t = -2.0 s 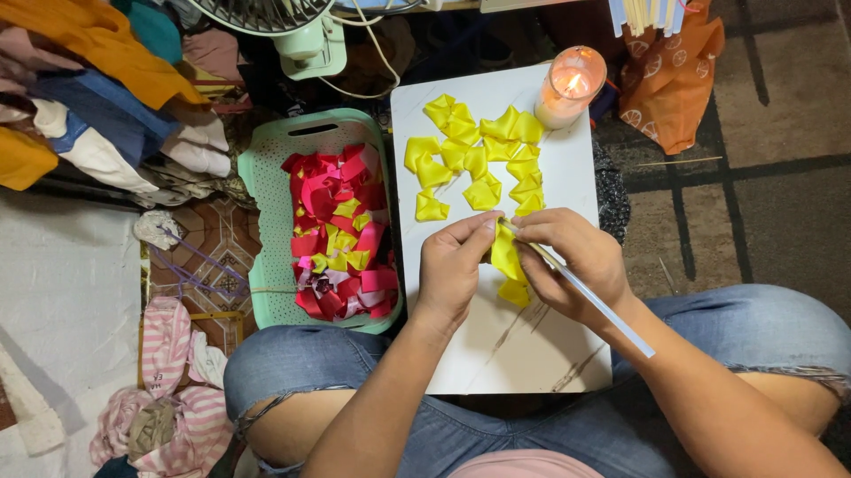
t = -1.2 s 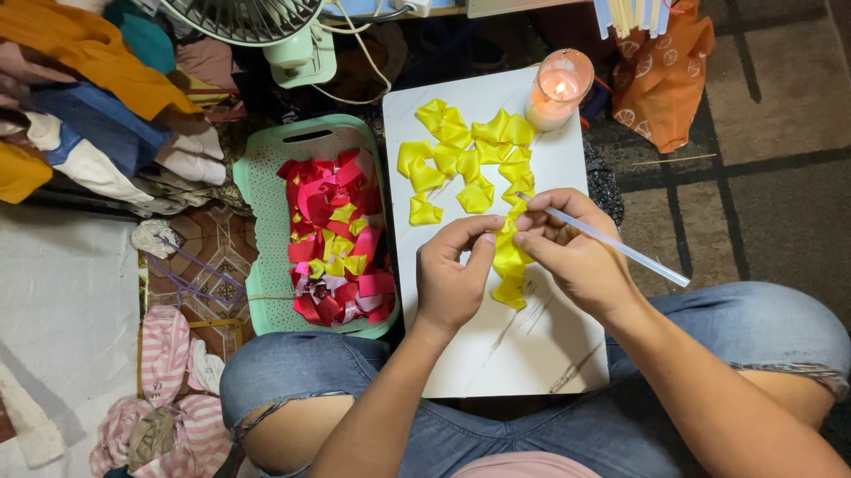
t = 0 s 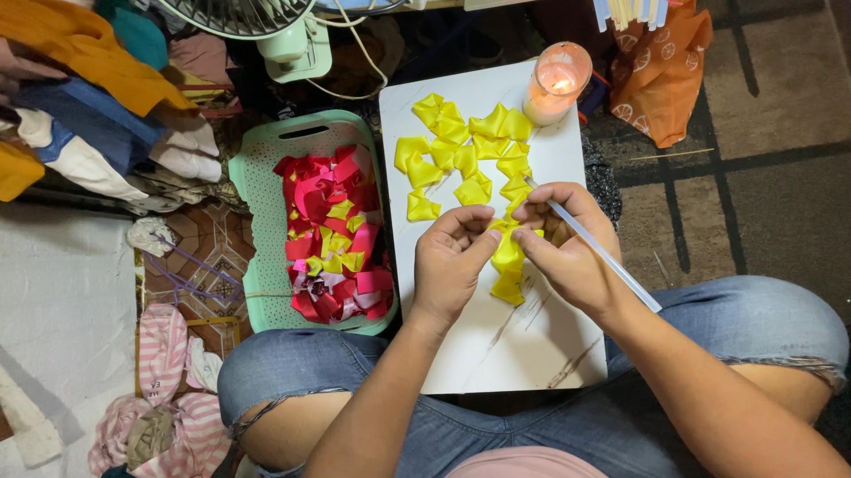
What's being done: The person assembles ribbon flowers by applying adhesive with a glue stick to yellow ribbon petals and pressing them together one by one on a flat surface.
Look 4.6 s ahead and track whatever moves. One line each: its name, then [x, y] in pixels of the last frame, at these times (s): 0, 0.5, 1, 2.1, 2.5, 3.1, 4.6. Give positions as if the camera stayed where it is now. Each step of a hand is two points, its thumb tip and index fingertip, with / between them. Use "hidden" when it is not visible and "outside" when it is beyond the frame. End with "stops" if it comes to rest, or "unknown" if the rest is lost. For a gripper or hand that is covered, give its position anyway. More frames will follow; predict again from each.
translucent glue stick: [593, 244] [587, 249] [589, 250] [590, 233] [615, 223] [734, 156] [556, 218]
chain of yellow ribbon petals: [512, 215] [512, 215] [512, 215] [512, 215] [512, 215] [512, 215] [527, 245]
folded yellow ribbon petal: [505, 243] [505, 242] [507, 242] [503, 235] [494, 223] hidden hidden
left hand: [498, 233]/[491, 211] [497, 229]/[489, 211] [503, 236]/[493, 223] [490, 222]/[481, 197] [494, 235]/[487, 209] [497, 274]/[498, 269] [523, 280]/[533, 248]
right hand: [518, 233]/[532, 196] [515, 235]/[528, 200] [516, 235]/[530, 201] [523, 233]/[539, 189] [573, 180]/[560, 165] [658, 128]/[664, 120] [534, 223]/[541, 211]

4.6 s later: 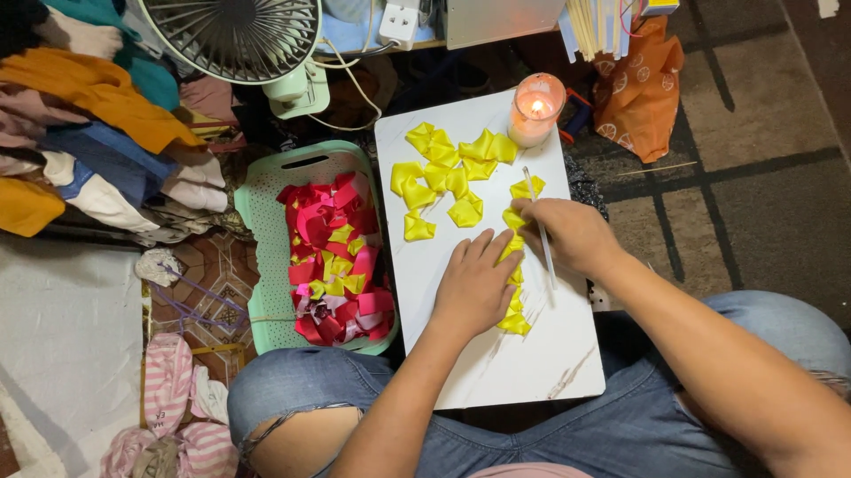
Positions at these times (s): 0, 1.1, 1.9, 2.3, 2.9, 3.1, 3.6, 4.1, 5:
translucent glue stick: [540, 226] [609, 114] [591, 99] [592, 98] [632, 323] [596, 345] [561, 329] [543, 341] [540, 384]
chain of yellow ribbon petals: [515, 252] [501, 237] [501, 237] [501, 237] [497, 244] stops
left hand: [512, 285]/[520, 254] [489, 254]/[491, 241] [491, 259]/[489, 241] [488, 256]/[487, 240] [506, 317]/[504, 307] [497, 312]/[503, 300] [501, 308]/[505, 297] [503, 305]/[503, 301] [506, 311]/[501, 303]
right hand: [520, 232]/[526, 220] [576, 99]/[576, 95] [563, 98]/[562, 100] [563, 99]/[562, 99] [561, 314]/[564, 300] [543, 329]/[540, 322] [518, 325]/[517, 319] [516, 328]/[512, 325] [504, 351]/[496, 352]

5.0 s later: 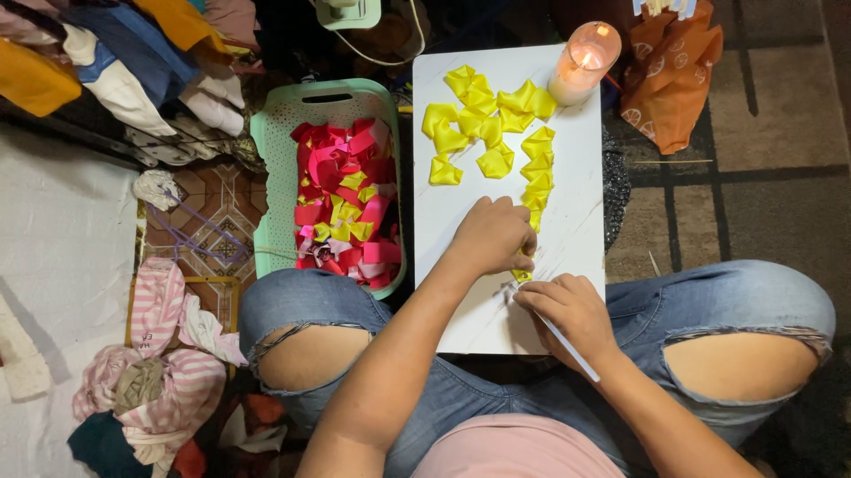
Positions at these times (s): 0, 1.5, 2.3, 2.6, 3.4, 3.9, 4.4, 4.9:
translucent glue stick: [558, 335] [536, 290] [536, 287] [539, 285] [538, 286] [541, 284] [543, 281] [550, 289]
folded yellow ribbon petal: hidden [511, 302] [513, 293] [513, 293] [510, 286] stops
left hand: [529, 264]/[526, 256] [502, 296]/[498, 292] [503, 285]/[505, 273] [498, 287]/[511, 279] [516, 277]/[509, 276] [515, 276]/[514, 268] [507, 278]/[512, 264] [514, 263]/[505, 250]
right hand: [525, 300]/[517, 300] [539, 281]/[532, 275] [539, 282]/[535, 278] [537, 281]/[534, 277] [539, 277]/[537, 280] [539, 275]/[534, 275] [540, 275]/[537, 276] [544, 274]/[523, 262]

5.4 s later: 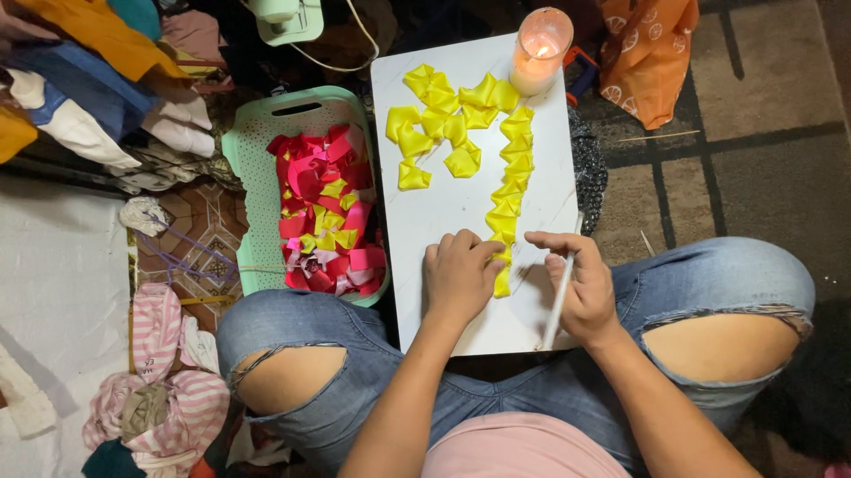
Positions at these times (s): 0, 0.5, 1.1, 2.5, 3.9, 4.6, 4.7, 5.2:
translucent glue stick: [564, 281] [663, 223] [597, 29] [570, 308] [549, 327] [592, 300] [594, 298] [599, 300]
folded yellow ribbon petal: [414, 177] [414, 177] [414, 177] [414, 177] [414, 177] [414, 177] [414, 177] [394, 199]
left hand: [501, 261]/[499, 252] [473, 248]/[476, 245] [475, 254]/[477, 244] [495, 284]/[496, 278] [494, 282]/[497, 276] [484, 269]/[488, 266] [465, 237]/[469, 230] [392, 198]/[369, 186]
right hand: [553, 251]/[550, 242] [595, 204]/[611, 195] [575, 38]/[568, 34] [522, 300]/[527, 297] [517, 306]/[513, 301] [555, 293]/[553, 281] [565, 287]/[554, 276] [569, 284]/[556, 274]

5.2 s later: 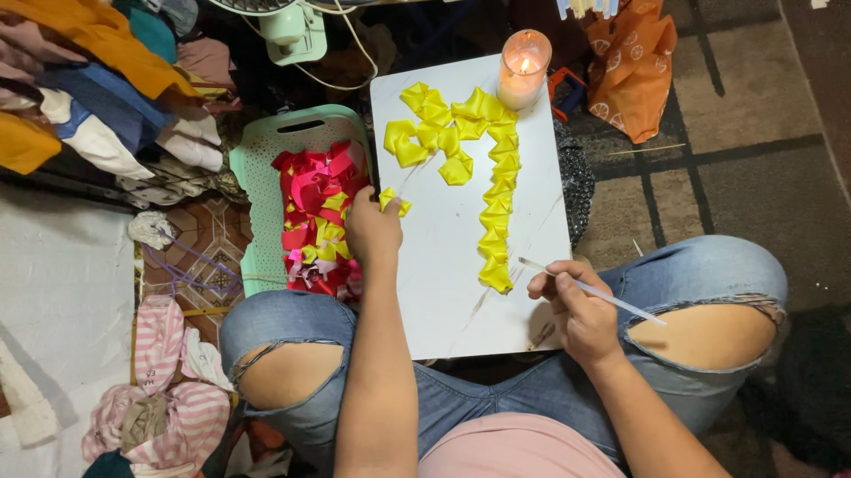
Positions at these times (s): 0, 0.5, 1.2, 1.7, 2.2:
translucent glue stick: [592, 291] [573, 302] [546, 304] [536, 305] [533, 308]
folded yellow ribbon petal: [395, 203] [488, 303] [502, 301] stops
left hand: [393, 200]/[372, 190] [480, 289]/[486, 279] [495, 289]/[490, 282] stops
right hand: [563, 277]/[551, 268] [549, 274]/[541, 264] [529, 290]/[521, 271] [520, 293]/[518, 277] [516, 299]/[520, 280]

